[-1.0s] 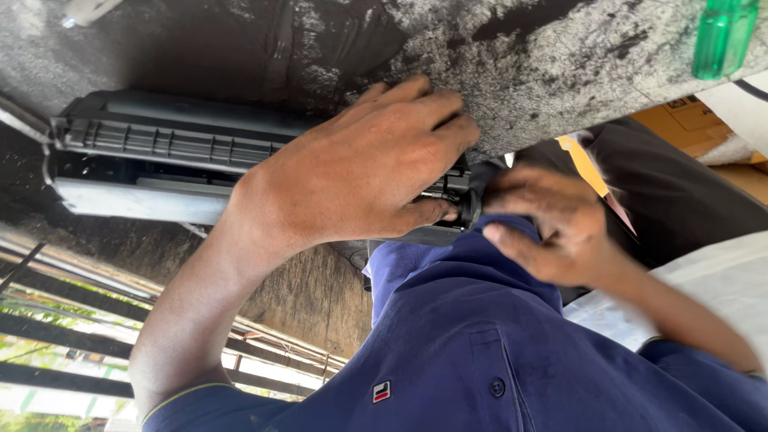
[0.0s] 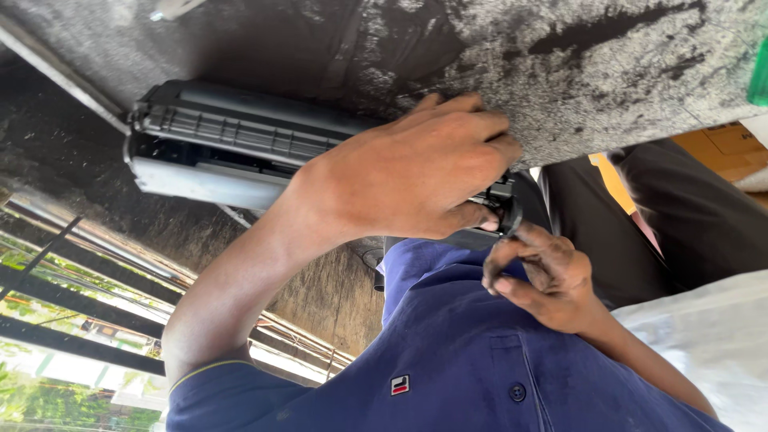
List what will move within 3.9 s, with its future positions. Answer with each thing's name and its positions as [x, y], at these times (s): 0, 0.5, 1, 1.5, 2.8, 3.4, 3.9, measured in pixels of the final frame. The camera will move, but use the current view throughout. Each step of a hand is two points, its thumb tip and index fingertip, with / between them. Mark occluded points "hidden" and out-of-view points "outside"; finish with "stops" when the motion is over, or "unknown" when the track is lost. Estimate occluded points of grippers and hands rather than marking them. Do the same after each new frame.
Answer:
left hand: [478, 223]/[495, 160] [481, 223]/[487, 167] [478, 226]/[482, 170] [475, 216]/[478, 177] [477, 216]/[481, 163] [482, 219]/[518, 178] [483, 203]/[505, 143]
right hand: [500, 284]/[516, 218] [546, 267]/[515, 215] [546, 236]/[544, 212] [532, 235]/[509, 213] [529, 234]/[502, 208] [490, 254]/[518, 203] [475, 229]/[517, 172]

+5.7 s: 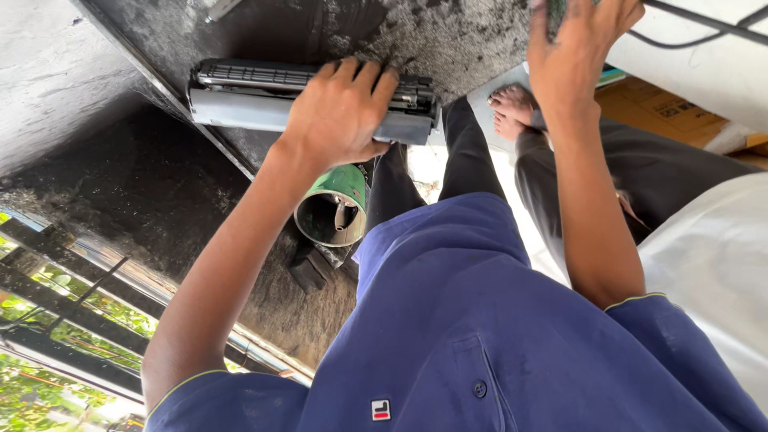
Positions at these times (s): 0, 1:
left hand: [381, 146]/[385, 73] [410, 117]/[424, 101]
right hand: [534, 18]/outside [408, 145]/[434, 112]

